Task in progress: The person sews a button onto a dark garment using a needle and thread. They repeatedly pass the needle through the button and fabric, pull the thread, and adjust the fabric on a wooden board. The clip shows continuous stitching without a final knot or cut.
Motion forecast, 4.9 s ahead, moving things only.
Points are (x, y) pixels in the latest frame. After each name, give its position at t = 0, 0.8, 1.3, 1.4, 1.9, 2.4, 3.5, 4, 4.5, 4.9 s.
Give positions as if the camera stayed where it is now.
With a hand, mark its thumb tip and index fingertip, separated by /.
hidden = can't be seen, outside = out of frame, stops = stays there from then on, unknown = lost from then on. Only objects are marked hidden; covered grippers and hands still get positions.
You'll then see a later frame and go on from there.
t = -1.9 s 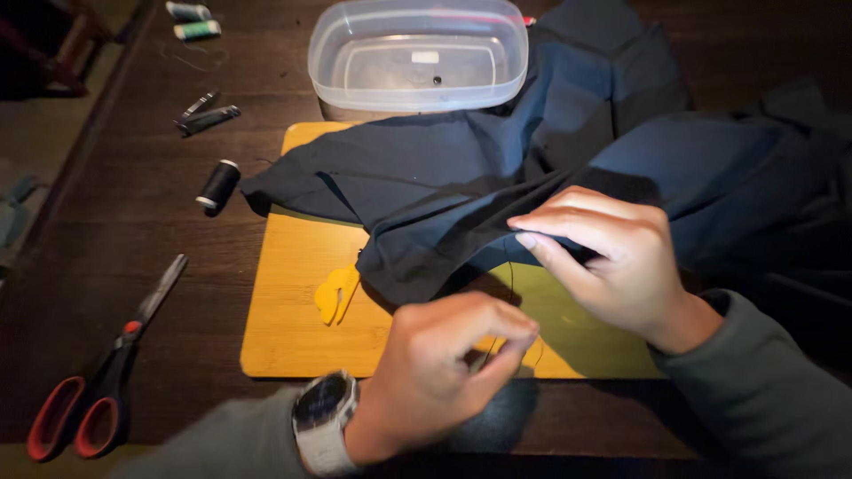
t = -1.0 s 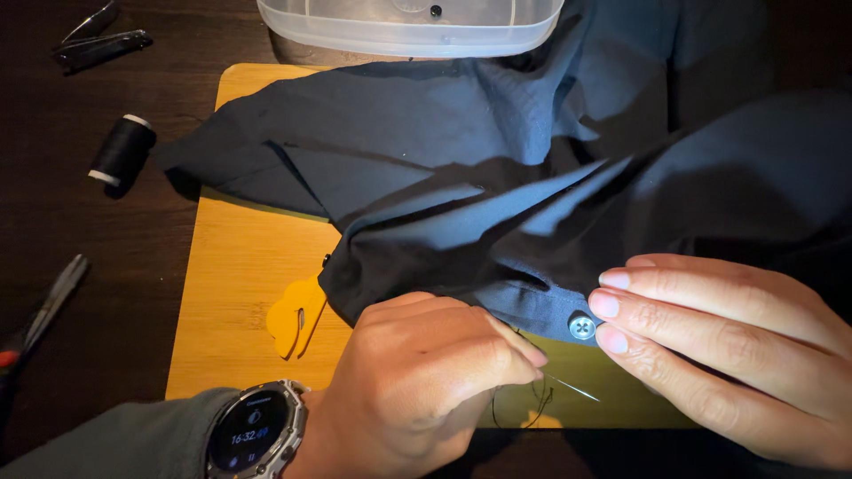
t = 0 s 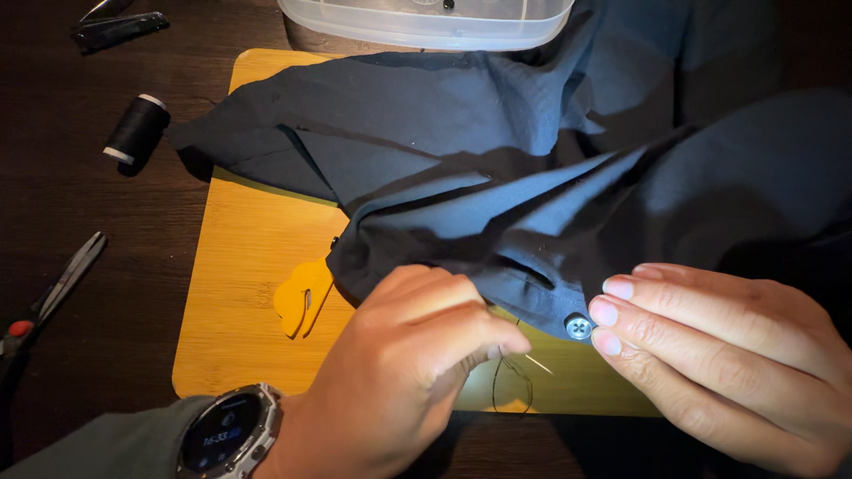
dark navy shirt: (572, 176) (591, 163) (585, 163) (584, 164) (583, 164) (584, 162) (588, 173) stops
sewing needle: (535, 362) (548, 299) (565, 294) (562, 289) (561, 284) (559, 318) hidden hidden (589, 339) (585, 328)
small four-hole button: (578, 326) hidden hidden hidden hidden (574, 304) (585, 337) (586, 339) (583, 330) (576, 317)
black thread strand: (511, 392) (515, 349) (543, 323) (543, 321) (539, 316) (540, 325) (553, 343) (540, 338) (482, 336) (480, 337)
left hand: (496, 350)/(517, 347) (523, 299)/(529, 289) (547, 326)/(553, 315) (547, 324)/(552, 313) (543, 318)/(547, 311) (552, 320)/(547, 312) (567, 336)/(563, 323) (545, 331)/(544, 312) (542, 323)/(536, 318) (539, 321)/(537, 316)
right hand: (609, 344)/(600, 332) (583, 284)/(605, 255) (594, 271)/(591, 253) (592, 272)/(591, 251) (592, 277)/(589, 257) (569, 328)/(582, 303) (592, 374)/(595, 356) (600, 379)/(591, 350) (598, 367)/(584, 351) (591, 358)/(582, 339)

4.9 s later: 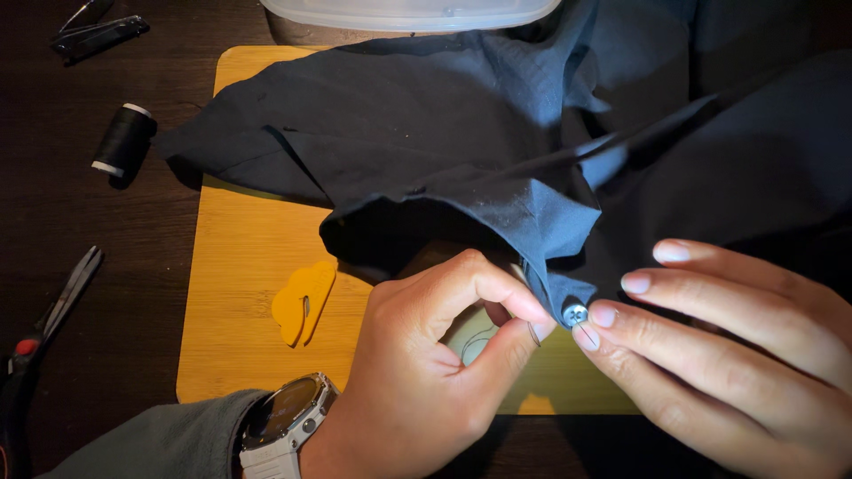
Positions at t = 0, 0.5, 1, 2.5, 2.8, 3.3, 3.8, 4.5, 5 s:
dark navy shirt: (579, 160) (596, 165) (616, 177) (630, 194) (638, 187) (603, 176) (565, 163) (553, 159) (561, 177)
sewing needle: (583, 329) (573, 322) hidden hidden (428, 169) (486, 251) (544, 333) hidden hidden
small four-hole button: (575, 314) hidden hidden hidden (572, 325) (553, 323) (552, 328) (546, 337) (542, 344)
black thread strand: (474, 341) hidden hidden (567, 412) (518, 266) (389, 289) hidden hidden (508, 376)
left hand: (535, 322)/(532, 318) (566, 330)/(560, 316) (566, 326)/(571, 323) (574, 310)/(567, 320) (387, 150)/(405, 148) (166, 66)/(155, 55) (520, 330)/(531, 317) (520, 324)/(489, 336) (515, 337)/(527, 319)
right hand: (592, 356)/(582, 338) (564, 328)/(573, 316) (579, 331)/(574, 319) (564, 329)/(589, 324) (584, 360)/(585, 338) (583, 361)/(579, 335) (579, 349)/(569, 342) (555, 343)/(555, 333) (552, 328)/(567, 328)

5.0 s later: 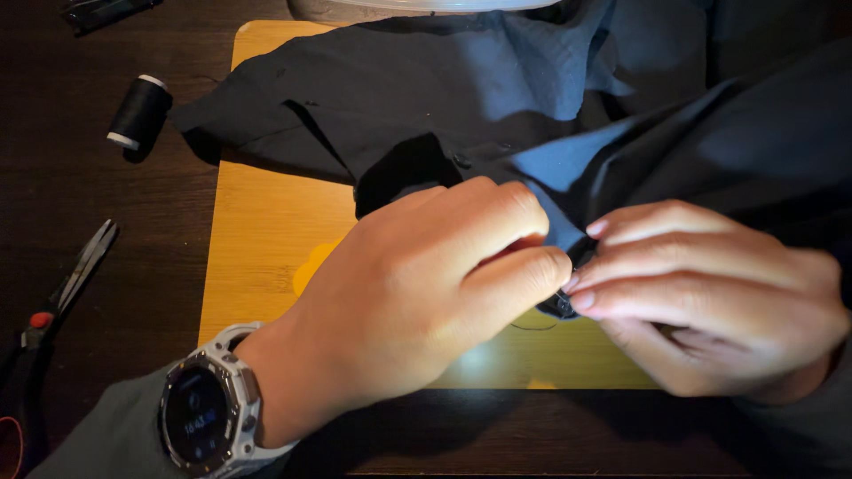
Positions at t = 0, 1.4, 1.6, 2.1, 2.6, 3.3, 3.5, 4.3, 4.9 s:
dark navy shirt: (586, 133) (652, 141) (660, 142) (666, 144) (662, 139) (581, 120) (564, 114) (560, 118) (561, 128)
sewing needle: hidden (572, 280) (580, 275) (585, 289) (577, 288) (570, 299) hidden hidden (537, 298)
small four-hole button: (563, 305) hidden hidden hidden hidden (585, 300) (589, 303) (575, 319) (554, 314)
black thread strand: (535, 327) (523, 315) (527, 314) (532, 324) (525, 321) (545, 310) hidden hidden (494, 305)
left hand: (542, 289)/(555, 270) (548, 263)/(551, 250) (550, 277)/(557, 254) (551, 288)/(560, 279) (543, 269)/(552, 259) (531, 282)/(547, 273) (532, 300)/(547, 269) (537, 303)/(547, 279) (516, 284)/(526, 284)
right hand: (572, 290)/(590, 286) (609, 302)/(635, 273) (607, 295)/(628, 269) (609, 308)/(621, 273) (612, 310)/(625, 259) (615, 354)/(611, 330) (632, 335)/(615, 339) (620, 336)/(619, 348) (568, 297)/(593, 295)

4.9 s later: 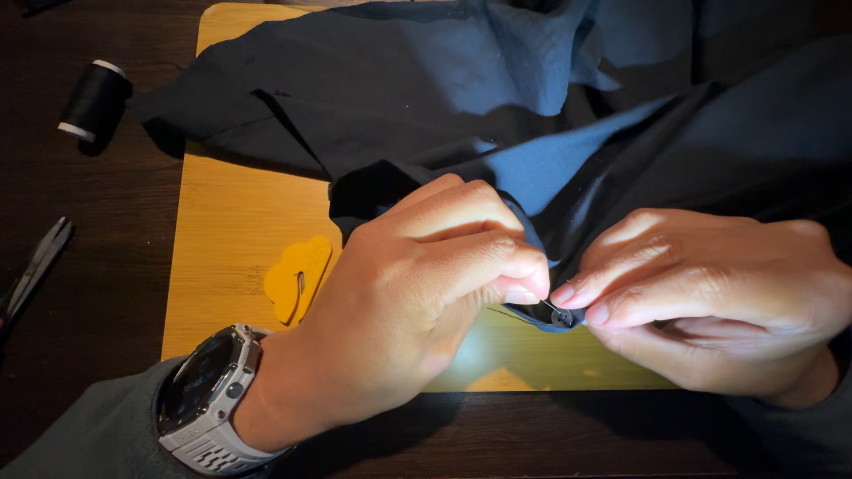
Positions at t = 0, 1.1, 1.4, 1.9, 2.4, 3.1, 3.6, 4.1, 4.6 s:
dark navy shirt: (572, 122) (633, 122) (645, 125) (643, 126) (636, 133) (678, 143) (675, 148) (679, 150) (707, 165)
sewing needle: (550, 305) (574, 297) (579, 309) (572, 293) (608, 344) (603, 349) (621, 355) (618, 350) (615, 344)
black thread strand: (503, 311) (519, 316) (519, 318) (509, 316) (485, 305) (455, 267) (450, 257) (468, 255) (526, 155)
left hand: (526, 289)/(538, 289) (535, 279)/(566, 270) (540, 272)/(571, 278) (548, 286)/(563, 264) (585, 337)/(583, 280) (421, 303)/(418, 295) (424, 283)/(411, 275) (399, 227)/(403, 231) (531, 14)/outside
right hand: (575, 300)/(604, 299) (600, 325)/(622, 294) (604, 328)/(627, 296) (609, 324)/(642, 288) (603, 313)/(645, 286) (608, 307)/(643, 322) (612, 334)/(618, 333) (608, 317)/(615, 326) (619, 315)/(616, 312)

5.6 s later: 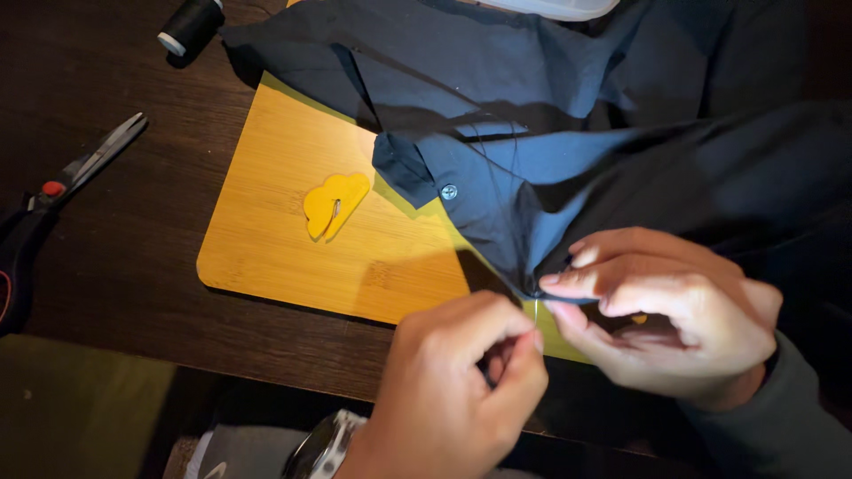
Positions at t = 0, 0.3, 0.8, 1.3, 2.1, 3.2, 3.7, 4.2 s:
dark navy shirt: (586, 126) (596, 136) (603, 148) (595, 144) (717, 169) (726, 171) (725, 156) (718, 145)
sewing needle: (537, 310) (545, 324) (538, 334) hidden hidden hidden hidden hidden
black thread strand: (503, 166) (510, 178) (510, 178) (520, 178) (618, 328) hidden (374, 234) hidden
left hand: (537, 338)/(524, 348) (548, 356)/(532, 334) (529, 360)/(536, 334) (556, 351)/(554, 353) (530, 445)/(539, 400) (272, 408)/(253, 407) (67, 368)/(87, 310) (684, 328)/(777, 269)
right hand: (545, 288)/(612, 293) (552, 302)/(622, 295) (554, 312)/(608, 313) (560, 294)/(592, 310) (626, 274)/(704, 272) (651, 254)/(721, 242) (649, 247)/(657, 243) (659, 268)/(647, 244)

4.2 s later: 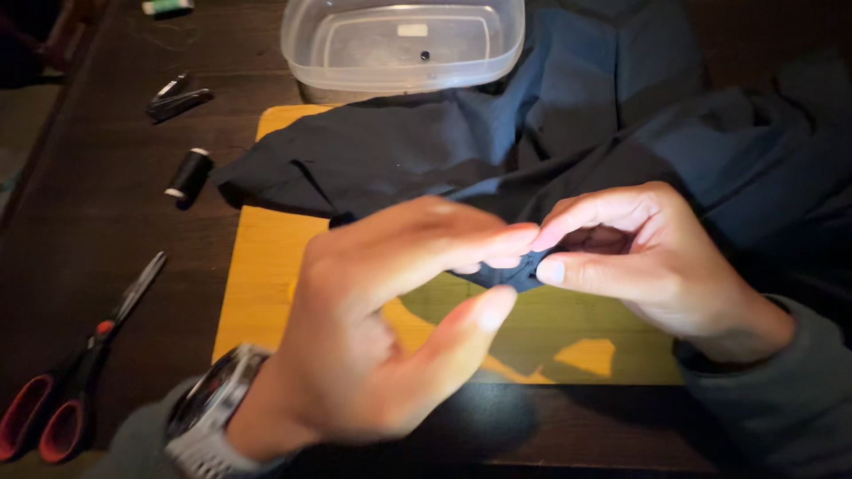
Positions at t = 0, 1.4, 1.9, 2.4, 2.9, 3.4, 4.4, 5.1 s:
dark navy shirt: (552, 160) (494, 153) (492, 153) stops
black thread strand: hidden (430, 289) (459, 283) (448, 290) hidden hidden hidden hidden
left hand: (480, 300)/(505, 241) (458, 259)/(468, 251) (477, 268)/(482, 267) (471, 268)/(479, 270) (476, 271)/(489, 280) (478, 263)/(493, 274) (480, 273)/(487, 270) (486, 269)/(490, 274)
right hand: (550, 266)/(534, 248) (530, 266)/(532, 241) (532, 258)/(530, 236) (525, 257)/(526, 236) (514, 253)/(517, 234) (520, 256)/(526, 236) (519, 244)/(513, 230) (509, 258)/(504, 246)

